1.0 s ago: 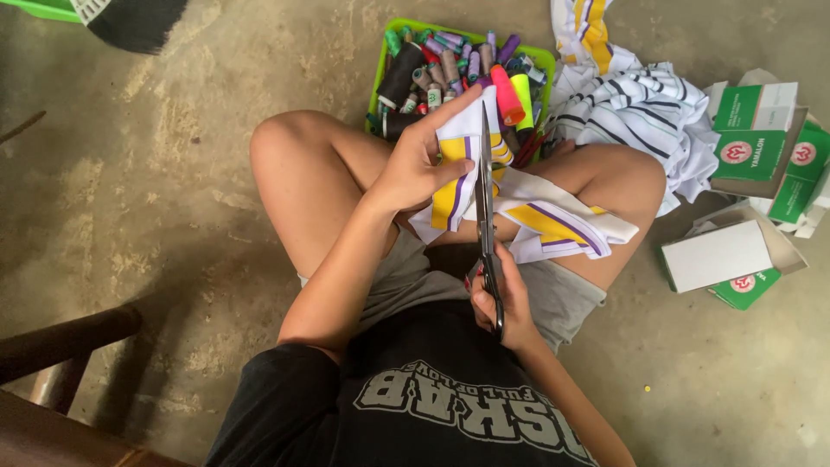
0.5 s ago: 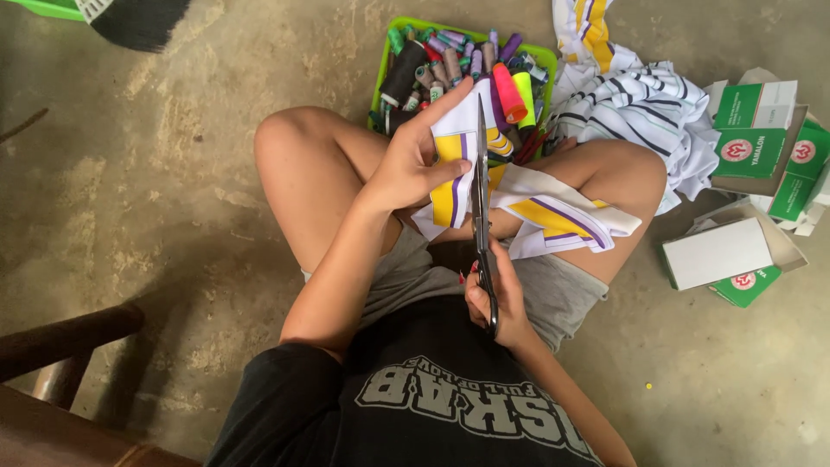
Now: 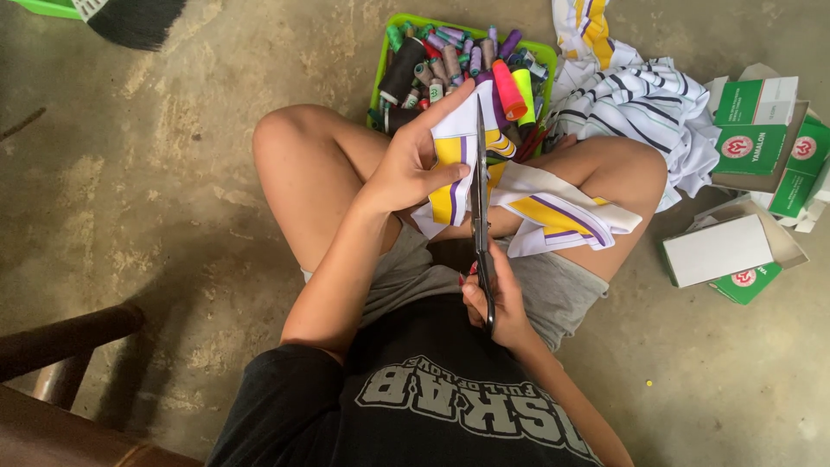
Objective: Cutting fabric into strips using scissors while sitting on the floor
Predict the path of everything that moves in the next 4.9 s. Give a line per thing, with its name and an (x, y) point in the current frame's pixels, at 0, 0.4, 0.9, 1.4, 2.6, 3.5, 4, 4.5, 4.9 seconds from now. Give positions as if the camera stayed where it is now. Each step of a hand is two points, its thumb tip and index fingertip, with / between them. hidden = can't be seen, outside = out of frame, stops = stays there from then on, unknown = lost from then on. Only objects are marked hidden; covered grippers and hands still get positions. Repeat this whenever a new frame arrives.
large black scissors: (480, 221) (481, 222) (479, 222) (478, 222) (483, 213) (481, 205) (538, 195) (501, 220) (518, 209)
yellow, purple and white fabric strip: (447, 173) (449, 174) (449, 173) (452, 171) (463, 179) (457, 185) (413, 267) (463, 246) (423, 192)
left hand: (471, 166)/(470, 85) (472, 164)/(462, 81) (438, 123)/(451, 123) (443, 132)/(460, 123) (455, 148)/(473, 139) (457, 161)/(465, 151) (431, 255)/(422, 270) (476, 239)/(466, 254) (395, 113)/(395, 128)
right hand: (467, 286)/(484, 234) (470, 291)/(485, 235) (471, 288)/(483, 238) (469, 292)/(482, 240) (470, 283)/(484, 230) (468, 266)/(476, 240) (521, 247)/(541, 221) (471, 284)/(485, 226) (448, 276)/(427, 291)

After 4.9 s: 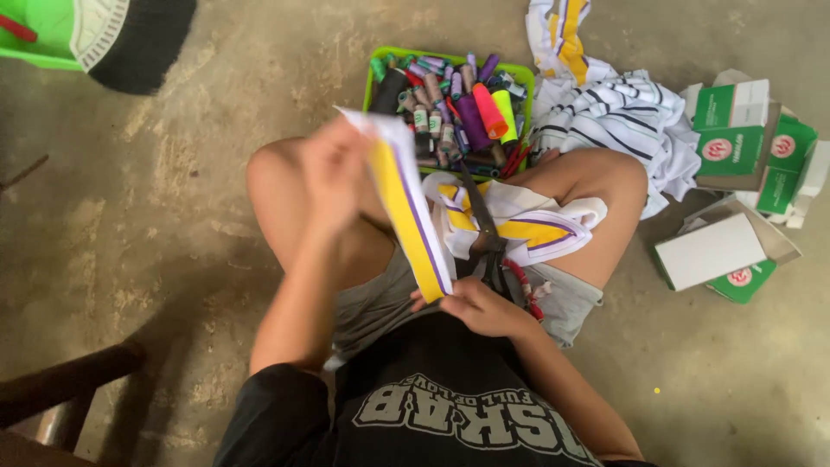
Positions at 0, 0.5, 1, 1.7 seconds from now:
yellow, purple and white fabric strip: (406, 211) (482, 276) (479, 264) (483, 280)
left hand: (373, 139)/(375, 153) (443, 283)/(485, 240) (481, 272)/(479, 205) (479, 277)/(490, 274)
right hand: (436, 290)/(419, 308) (480, 284)/(471, 272) (484, 277)/(480, 272) (503, 288)/(507, 245)

